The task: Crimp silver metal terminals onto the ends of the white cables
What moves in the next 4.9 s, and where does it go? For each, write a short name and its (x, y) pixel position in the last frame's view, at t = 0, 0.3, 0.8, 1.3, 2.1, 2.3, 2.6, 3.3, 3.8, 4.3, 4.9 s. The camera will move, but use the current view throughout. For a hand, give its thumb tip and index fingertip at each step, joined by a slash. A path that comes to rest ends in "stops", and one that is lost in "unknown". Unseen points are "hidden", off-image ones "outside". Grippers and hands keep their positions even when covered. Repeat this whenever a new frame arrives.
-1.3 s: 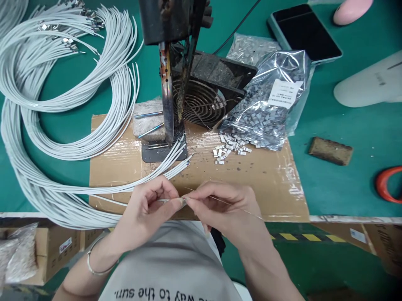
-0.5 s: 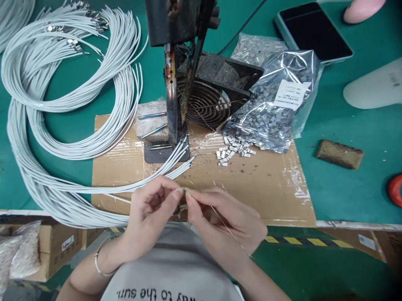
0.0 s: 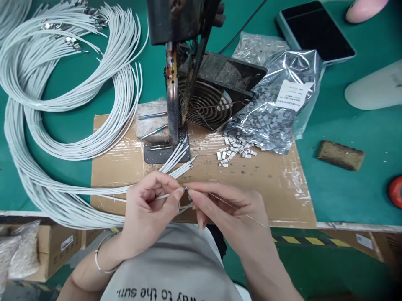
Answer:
thin solder wire: (239, 211) (238, 218) (242, 210) (242, 206) (240, 208) (239, 208) (237, 206) (234, 209) (233, 204) (237, 205) (227, 212)
silver metal terminal: (186, 189) (187, 189) (188, 189) (189, 190) (190, 191) (191, 191) (191, 190) (190, 190) (188, 191) (192, 197) (187, 192)
left hand: (181, 189)/(179, 193) (182, 188)/(180, 196) (181, 185)/(177, 192) (179, 183)/(175, 193) (179, 181)/(177, 189) (179, 181)/(177, 190) (179, 180)/(177, 189) (179, 180)/(177, 188) (179, 182)/(177, 189) (179, 190)/(177, 196) (177, 182)/(172, 192)
right hand: (189, 193)/(184, 190) (192, 191)/(182, 190) (193, 191)/(189, 191) (197, 185)/(196, 188) (193, 189)/(191, 188) (193, 188)/(191, 187) (193, 187)/(190, 186) (194, 189)/(190, 185) (189, 187)/(187, 183) (194, 187)/(192, 193) (190, 192)/(184, 187)

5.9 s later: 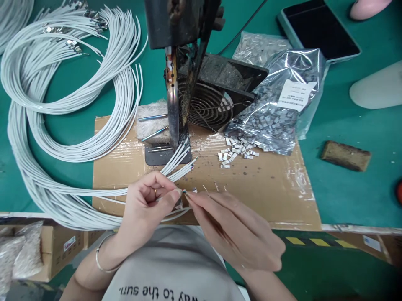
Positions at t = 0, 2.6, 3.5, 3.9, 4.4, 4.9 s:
thin solder wire: (225, 224) hidden (235, 204) (233, 202) (230, 198) (228, 202)
white cable: (115, 201) (89, 224) (112, 207) (113, 205) (111, 203) (108, 200)
silver metal terminal: (185, 192) hidden (183, 188) (183, 185) (183, 175) (179, 165)
left hand: (181, 186)/(174, 196) (158, 207)/(153, 208) (179, 186)/(173, 194) (178, 184)/(173, 192) (174, 176)/(172, 183) (171, 166)/(169, 172)
right hand: (198, 196)/(183, 193) (227, 185)/(222, 185) (187, 185)/(185, 188) (186, 181)/(182, 184) (216, 174)/(203, 165) (194, 179)/(200, 186)

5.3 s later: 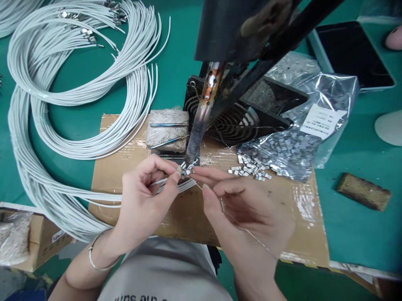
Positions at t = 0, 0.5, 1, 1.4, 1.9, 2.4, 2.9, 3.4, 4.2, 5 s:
thin solder wire: (239, 226) (239, 218) (238, 217) (238, 217) (239, 218) (239, 219) (238, 218) (241, 219) (239, 215) (238, 215)
white cable: (109, 206) (109, 201) (109, 200) (108, 199) (107, 200) (108, 199) (108, 199) (108, 201) (110, 201) (114, 199)
right hand: (199, 190)/(209, 201) (201, 183)/(208, 194) (200, 184)/(208, 195) (201, 185)/(209, 195) (201, 184)/(207, 195) (201, 184)/(208, 196) (200, 183)/(207, 192) (200, 183)/(207, 193) (200, 181)/(207, 193) (198, 184)/(207, 193)

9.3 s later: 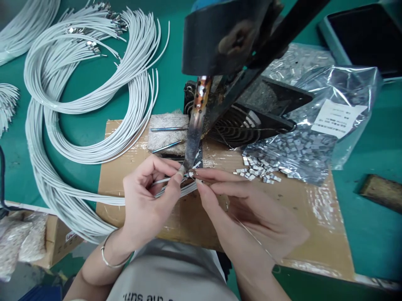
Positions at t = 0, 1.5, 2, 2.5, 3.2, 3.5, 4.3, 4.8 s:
thin solder wire: (237, 220) hidden (326, 231) (266, 217) (249, 254) (251, 248) (255, 255) (248, 262)
pair of white cables: hidden (99, 202) (99, 209) (118, 231) (117, 235) (114, 232) (115, 231) (118, 223)
left hand: (182, 174)/(179, 181) (138, 207)/(143, 202) (135, 215)/(138, 208) (203, 227)/(198, 233) (199, 231)/(189, 250) (196, 229)/(183, 238) (203, 235)/(180, 245) (189, 218)/(177, 238)
right hand: (198, 186)/(202, 192) (364, 215)/(261, 193) (400, 228)/(278, 202) (275, 217)/(247, 218) (195, 242)/(201, 244) (213, 224)/(207, 224) (199, 237)/(199, 245) (197, 225)/(195, 242)

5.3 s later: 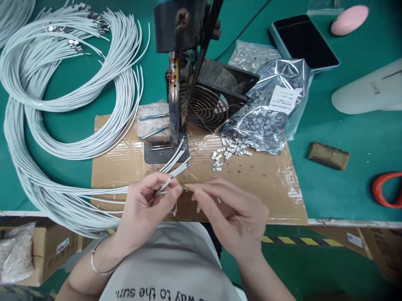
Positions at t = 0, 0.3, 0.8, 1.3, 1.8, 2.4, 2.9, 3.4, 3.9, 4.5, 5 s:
thin solder wire: (227, 207) (217, 204) (236, 195) (254, 187) (232, 194) (232, 194) (236, 205) (223, 198) (223, 191) (221, 187) (220, 183)
pair of white cables: (113, 201) (116, 201) (111, 202) (110, 200) (111, 197) (113, 196) (111, 194) (109, 190) (111, 188) (111, 187) (111, 184)
silver metal terminal: hidden hidden hidden (214, 168) (185, 182) (184, 183) (183, 170) (180, 163) (180, 160) (178, 156) (177, 151)
left hand: (181, 186)/(178, 194) (182, 193)/(180, 199) (172, 179)/(171, 185) (174, 178)/(173, 183) (177, 184)/(174, 189) (178, 183)/(176, 189) (175, 174)/(173, 177) (171, 165)/(170, 170) (169, 164)/(170, 169) (168, 160)/(170, 165) (171, 157)/(170, 160)
right hand: (194, 189)/(184, 192) (190, 186)/(191, 206) (224, 161)/(225, 167) (214, 167)/(216, 168) (188, 178)/(187, 178) (187, 178)/(185, 180) (216, 172)/(208, 175) (190, 178)/(195, 179) (189, 169)/(194, 174) (187, 166)/(192, 171) (186, 162)/(190, 165)

